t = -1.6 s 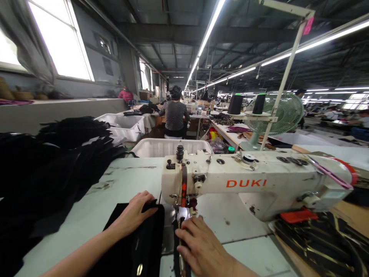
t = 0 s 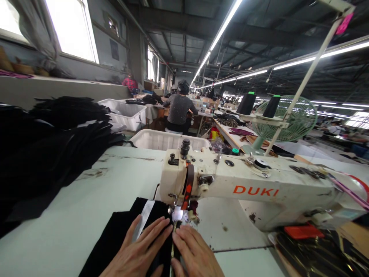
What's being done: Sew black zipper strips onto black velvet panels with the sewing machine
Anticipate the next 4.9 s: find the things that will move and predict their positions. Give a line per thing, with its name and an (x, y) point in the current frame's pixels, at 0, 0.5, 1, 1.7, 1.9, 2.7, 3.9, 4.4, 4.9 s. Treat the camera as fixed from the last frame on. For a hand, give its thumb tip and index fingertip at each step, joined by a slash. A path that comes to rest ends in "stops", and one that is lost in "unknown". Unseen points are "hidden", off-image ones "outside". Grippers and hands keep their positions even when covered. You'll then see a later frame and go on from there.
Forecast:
black zipper strip with gold teeth: (174, 254) (173, 245) (173, 247) outside outside outside outside (175, 262) (174, 251)
black velvet panel with leather trim: (127, 242) (129, 234) (129, 235) outside outside outside outside (125, 256) (132, 231)
left hand: (152, 260)/(176, 230) (155, 244)/(176, 218) (156, 243)/(176, 221) outside outside/(154, 270) outside outside unknown
right hand: (169, 260)/(170, 236) (172, 243)/(172, 223) (175, 243)/(172, 222) outside outside outside outside (186, 241)/(168, 232) (191, 231)/(184, 219)

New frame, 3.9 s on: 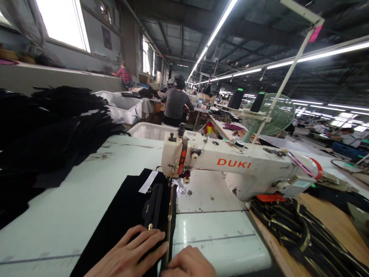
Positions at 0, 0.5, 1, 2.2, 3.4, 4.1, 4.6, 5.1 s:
black zipper strip with gold teeth: (171, 227) (171, 218) (171, 207) (170, 218) (171, 216) (170, 212) (172, 218) (170, 204)
black velvet panel with leather trim: (131, 219) (136, 205) (139, 193) (137, 203) (138, 205) (141, 206) (137, 200) (140, 189)
right hand: (176, 253)/(167, 258) (180, 206)/(166, 198) (185, 199)/(179, 191) (181, 204)/(178, 200) (179, 187)/(179, 188) (177, 183)/(177, 185) (183, 192)/(180, 185) (178, 203)/(171, 191)

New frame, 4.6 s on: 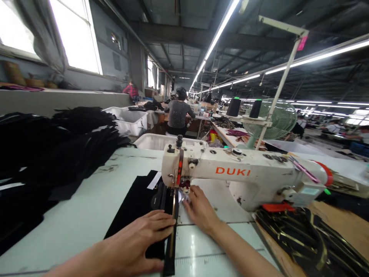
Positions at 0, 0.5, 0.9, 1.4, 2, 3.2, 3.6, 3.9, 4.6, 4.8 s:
black zipper strip with gold teeth: (172, 229) (172, 215) (171, 210) (171, 204) (172, 199) hidden hidden (174, 213) (172, 225) (172, 224)
black velvet panel with leather trim: (138, 212) (142, 200) (144, 193) (145, 189) (146, 187) hidden hidden (202, 211) (202, 226) (202, 226)
plain black velvet panel: hidden hidden hidden hidden hidden hidden (44, 183) (37, 187) (141, 221) (138, 225)
right hand: (185, 202)/(182, 194) (180, 213)/(173, 201) (180, 216)/(172, 214) (179, 219)/(169, 213) (179, 216)/(171, 202) unknown

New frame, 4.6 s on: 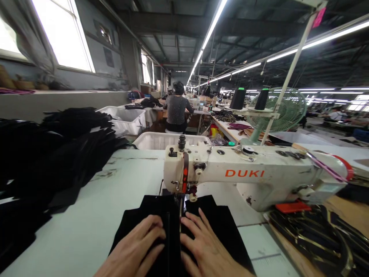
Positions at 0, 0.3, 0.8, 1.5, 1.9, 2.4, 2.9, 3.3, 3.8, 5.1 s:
black zipper strip with gold teeth: (180, 235) (180, 235) (180, 237) (179, 228) (178, 225) (179, 225) (179, 224) (179, 221) (179, 222) (181, 238)
black velvet panel with leather trim: (213, 235) (214, 236) (215, 242) (210, 222) (208, 217) (210, 219) (211, 219) (210, 219) (210, 219) (216, 246)
plain black velvet panel: (145, 235) (142, 239) (144, 235) (144, 228) (144, 223) (144, 224) (146, 221) (146, 219) (147, 219) (140, 251)
left hand: (158, 245)/(166, 241) (165, 230)/(180, 211) (165, 254)/(176, 233) (170, 249)/(178, 225) (168, 237)/(182, 215) (167, 246)/(180, 220) (166, 240)/(180, 217) (168, 238)/(180, 216) (168, 240)/(181, 218) (175, 267)/(181, 224)
right hand: (184, 255)/(172, 238) (180, 259)/(174, 246) (176, 267)/(176, 233) (178, 238)/(177, 219) (182, 221)/(179, 204) (179, 230)/(177, 219) (179, 235)/(179, 220) (178, 234)/(179, 219) (179, 235)/(178, 219) (186, 238)/(180, 221)

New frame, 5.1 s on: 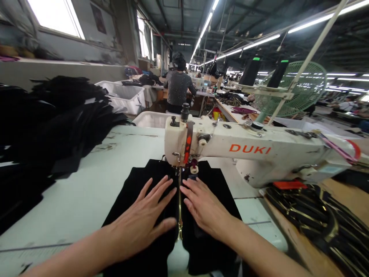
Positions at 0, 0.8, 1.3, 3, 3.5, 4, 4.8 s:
black zipper strip with gold teeth: (180, 204) (181, 200) (183, 209) (180, 206) (178, 190) (178, 177) (177, 173)
black velvet panel with leather trim: (212, 212) (215, 203) (216, 214) (214, 209) (209, 194) (206, 182) (207, 176)
plain black velvet panel: (141, 212) (139, 214) (133, 221) (137, 211) hidden hidden (147, 167)
left hand: (173, 226)/(180, 193) (155, 222)/(159, 216) (159, 248)/(170, 226) (160, 270)/(179, 247) unknown
right hand: (184, 204)/(179, 190) (188, 217)/(185, 217) (190, 239)/(180, 236) (180, 240)/(176, 239) unknown

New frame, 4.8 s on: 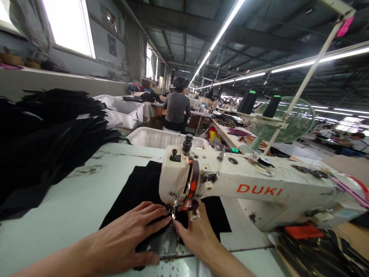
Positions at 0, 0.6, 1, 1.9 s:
left hand: (156, 262)/(176, 220) (158, 258)/(176, 223) (159, 258)/(176, 223) (157, 253)/(174, 228)
right hand: (178, 219)/(179, 205) (177, 216)/(173, 204) (180, 214)/(174, 204) (178, 226)/(170, 217)

